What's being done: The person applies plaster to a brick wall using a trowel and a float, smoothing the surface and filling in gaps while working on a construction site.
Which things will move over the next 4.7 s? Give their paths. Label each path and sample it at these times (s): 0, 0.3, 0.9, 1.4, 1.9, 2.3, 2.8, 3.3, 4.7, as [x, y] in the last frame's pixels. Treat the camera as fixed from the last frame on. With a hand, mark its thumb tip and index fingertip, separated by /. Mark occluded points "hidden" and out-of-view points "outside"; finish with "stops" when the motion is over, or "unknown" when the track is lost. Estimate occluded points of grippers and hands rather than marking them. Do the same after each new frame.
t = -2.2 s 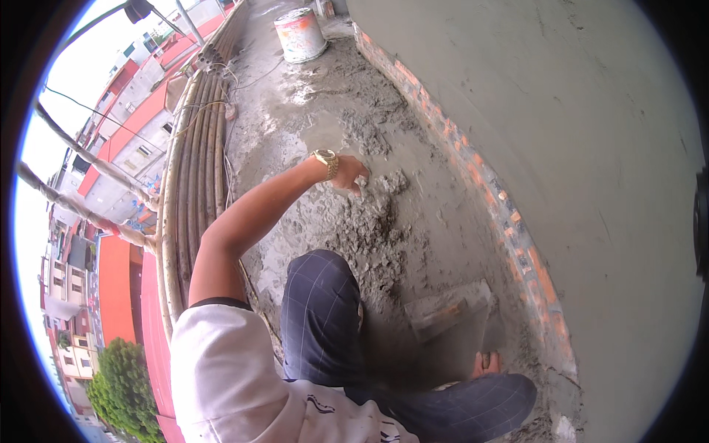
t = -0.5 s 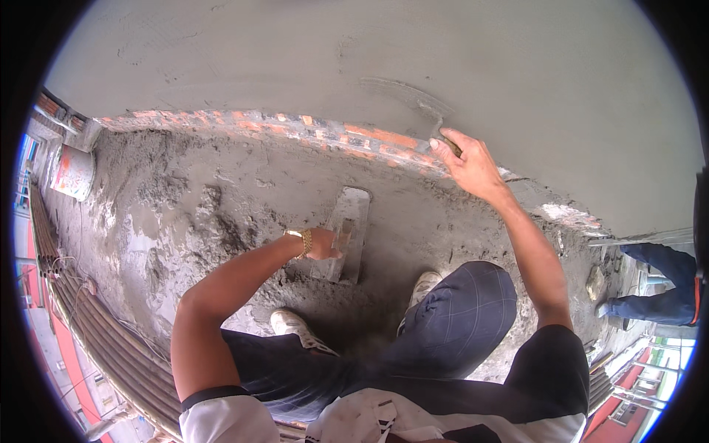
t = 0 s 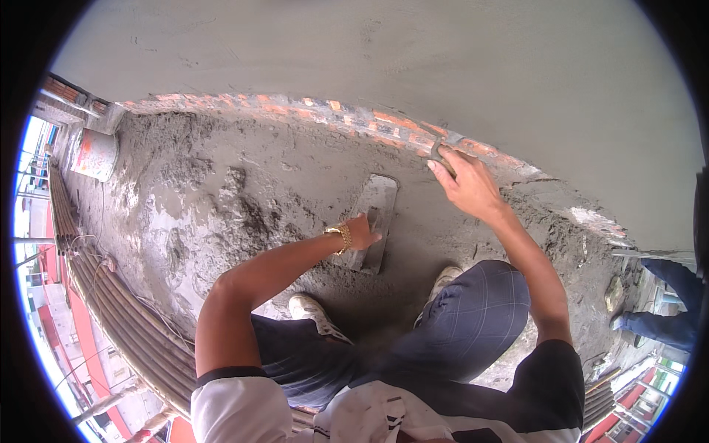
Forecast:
rectangular plastering float: [373, 225] [372, 222] [469, 46] [305, 89] [444, 111] outside [324, 23] [363, 63] hidden
pointed steel trowel: [419, 120] [418, 92] [635, 75] [612, 102] [616, 67] hidden hidden hidden [470, 133]
left hand: [377, 239]/[359, 223] [377, 229]/[357, 215] [470, 96]/[432, 79] [303, 84]/[293, 96] [437, 134]/[430, 111] outside [304, 46]/[296, 22] [341, 82]/[347, 63] unknown
right hand: [434, 162]/[445, 147] [444, 129]/[449, 121] [618, 176]/[584, 125] [602, 207]/[582, 172] [597, 206]/[587, 155] [648, 167]/[624, 123] [685, 186]/[651, 119] [682, 151]/[640, 87] [485, 187]/[481, 170]

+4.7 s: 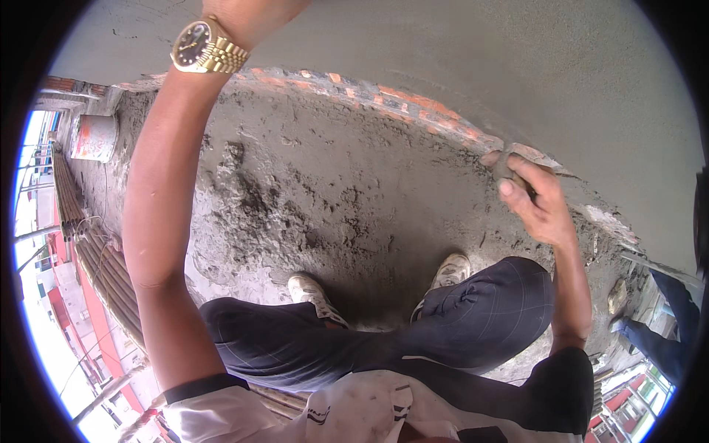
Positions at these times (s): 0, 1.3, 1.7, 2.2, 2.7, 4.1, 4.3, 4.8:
rectangular plastering float: hidden [199, 154] [202, 152] [203, 144] [189, 170] [226, 134] [226, 135] [231, 132]
pointed steel trowel: [487, 120] [432, 79] [499, 67] [494, 57] [505, 176] [251, 43] [220, 21] [190, 43]
right hand: [499, 187]/[497, 164] [453, 123]/[467, 112] [501, 129]/[510, 114] [498, 124]/[510, 106] [513, 206]/[518, 199] [278, 57]/[301, 48] [245, 39]/[268, 29] [207, 48]/[231, 38]

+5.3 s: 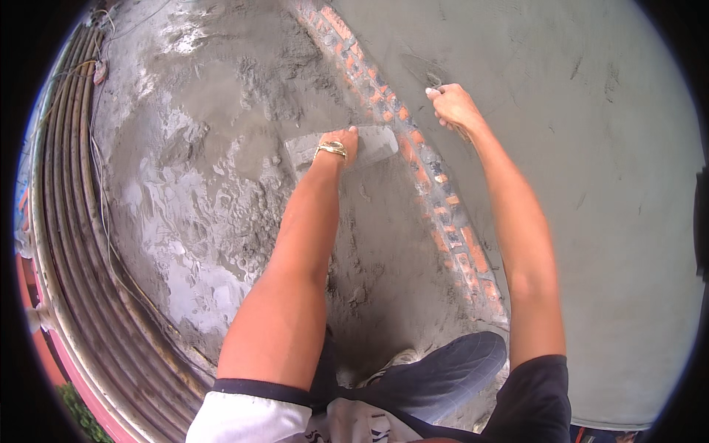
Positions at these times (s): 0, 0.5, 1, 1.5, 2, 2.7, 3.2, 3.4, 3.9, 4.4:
rectangular plastering float: [350, 148] [386, 113] [470, 182] [493, 145] [511, 174] [472, 162] [471, 86] [442, 122] [534, 80] [487, 152]
pointed steel trowel: [423, 71] [571, 152] [591, 267] [580, 280] [584, 287] [573, 258] [565, 254] [572, 256] [555, 247] [585, 256]
left hand: [355, 153]/[348, 135] [392, 115]/[369, 110] [471, 174]/[456, 180] [492, 152]/[470, 142] [512, 163]/[495, 166] [475, 151]/[457, 155] [477, 83]/[451, 79] [437, 105]/[420, 112] [532, 93]/[513, 79] [487, 140]/[469, 145]
right hand: [433, 88]/[438, 105] [553, 199]/[542, 190] [568, 313]/[557, 298] [564, 316]/[550, 307] [567, 324]/[555, 314] [557, 301]/[546, 294] [553, 296]/[542, 288] [558, 300]/[545, 292] [548, 291]/[537, 285] [567, 300]/[556, 291]

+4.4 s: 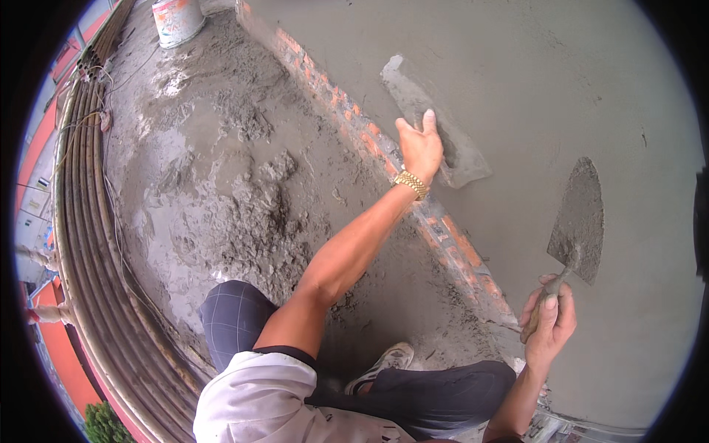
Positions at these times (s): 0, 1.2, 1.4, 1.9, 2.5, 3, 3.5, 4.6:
rectangular plastering float: [436, 125] [500, 128] [379, 118] [524, 241] [368, 116] [370, 257] [353, 255] [517, 169]
pointed steel trowel: [577, 227] [573, 221] [586, 234] [633, 268] [548, 239] [400, 275] [467, 214] [653, 235]
left hand: [431, 111]/[417, 124] [496, 152]/[473, 140] [391, 110]/[370, 112] [517, 267]/[504, 248] [368, 112]/[356, 117] [366, 242]/[368, 240] [357, 242]/[351, 246] [496, 194]/[498, 170]
right hand: [554, 293]/[542, 281] [550, 285]/[538, 274] [564, 294]/[550, 283] [591, 328]/[580, 304] [531, 308]/[527, 294] [416, 302]/[423, 291] [466, 255]/[472, 249] [615, 274]/[602, 253]

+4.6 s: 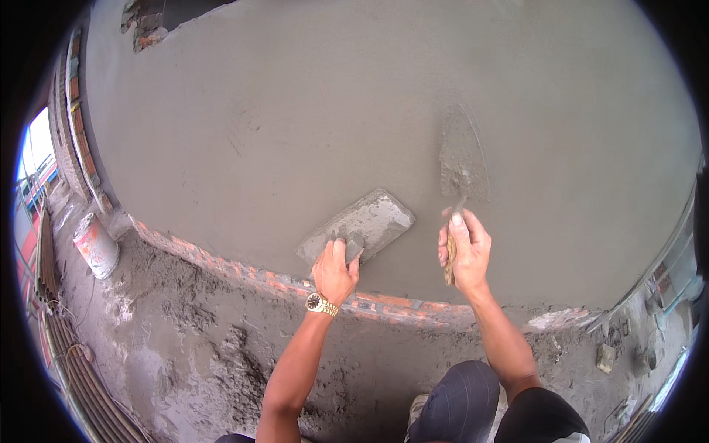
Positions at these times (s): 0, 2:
rectangular plastering float: [358, 230] [379, 190]
pointed steel trowel: [462, 161] [469, 203]
left hand: [359, 256]/[346, 243] [372, 215]/[371, 194]
right hand: [455, 219]/[442, 218] [445, 262]/[432, 264]

